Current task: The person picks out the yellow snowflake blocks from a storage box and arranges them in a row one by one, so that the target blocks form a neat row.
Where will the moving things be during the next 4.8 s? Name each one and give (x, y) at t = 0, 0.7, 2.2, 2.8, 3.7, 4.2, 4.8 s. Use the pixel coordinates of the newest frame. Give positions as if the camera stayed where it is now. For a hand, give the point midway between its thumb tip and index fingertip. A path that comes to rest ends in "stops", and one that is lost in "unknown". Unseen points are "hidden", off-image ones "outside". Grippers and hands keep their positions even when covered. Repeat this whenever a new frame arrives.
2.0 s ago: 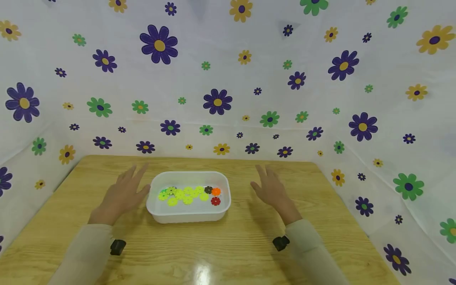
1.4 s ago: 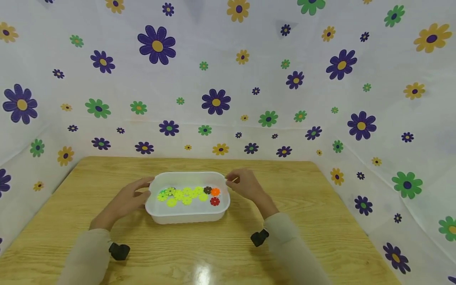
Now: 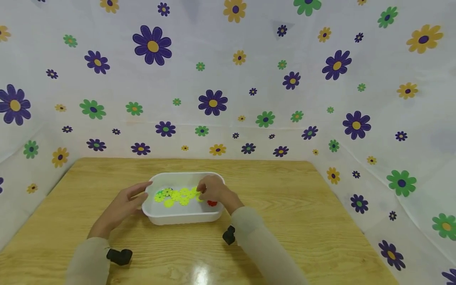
yellow snowflake block: (200, 198) (199, 197) (211, 188) (228, 185) (236, 195) (233, 200) (234, 202)
right hand: (201, 193) (201, 197) (212, 183) (228, 179) (236, 190) (235, 195) (237, 198)

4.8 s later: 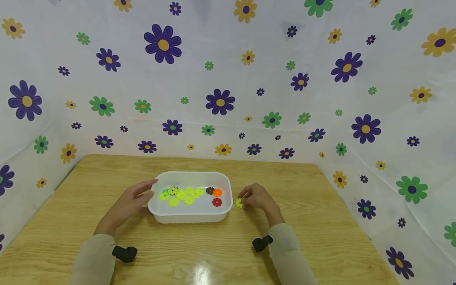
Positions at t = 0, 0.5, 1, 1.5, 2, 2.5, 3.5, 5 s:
yellow snowflake block: (189, 201) (189, 201) (189, 201) (189, 201) (189, 201) (189, 201) (187, 201) (209, 193)
right hand: (242, 198) (242, 199) (243, 195) (233, 182) (210, 184) (193, 192) (191, 199) (210, 187)

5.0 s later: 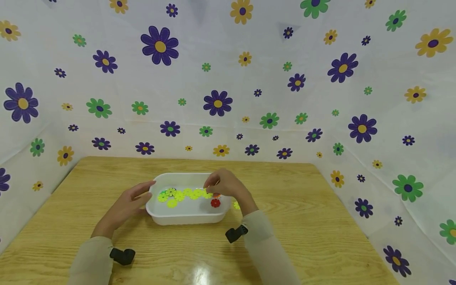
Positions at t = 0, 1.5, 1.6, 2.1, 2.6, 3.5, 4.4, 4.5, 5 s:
yellow snowflake block: (207, 194) (243, 196) (243, 197) (247, 200) (247, 202) stops
right hand: (208, 188) (244, 191) (244, 191) (248, 194) (249, 196) (250, 199) stops

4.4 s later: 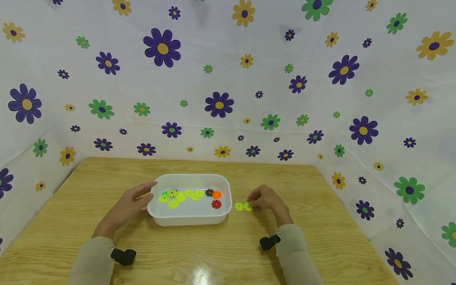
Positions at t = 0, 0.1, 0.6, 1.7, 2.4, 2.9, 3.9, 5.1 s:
yellow snowflake block: (199, 192) (199, 192) (199, 192) (199, 192) (199, 192) (199, 192) (199, 199) (214, 192)
right hand: (250, 201) (250, 201) (251, 202) (230, 182) (206, 187) (201, 191) (200, 195) (215, 188)

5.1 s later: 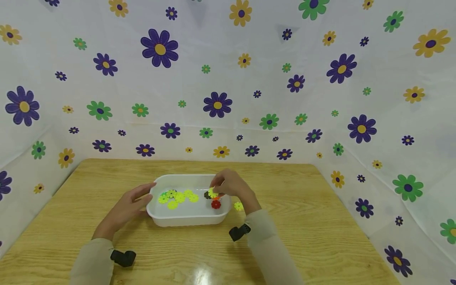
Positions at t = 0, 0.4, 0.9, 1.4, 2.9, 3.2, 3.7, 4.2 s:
yellow snowflake block: (213, 192) (222, 191) (236, 191) (247, 196) (257, 204) stops
right hand: (214, 188) (223, 186) (237, 187) (248, 192) (259, 199) stops

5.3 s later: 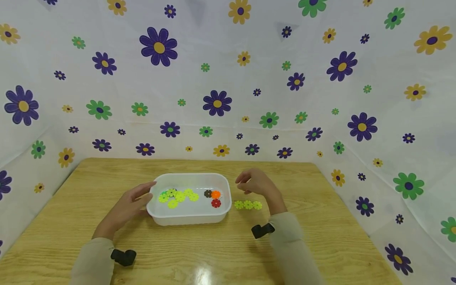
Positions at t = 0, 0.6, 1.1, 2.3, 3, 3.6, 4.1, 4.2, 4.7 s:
yellow snowflake block: (194, 197) (194, 197) (194, 197) (192, 196) (194, 201) (199, 198) (208, 195) (210, 194) (219, 192)
right hand: (239, 184) (216, 184) (205, 190) (195, 195) (195, 196) (200, 193) (209, 190) (210, 190) (220, 187)

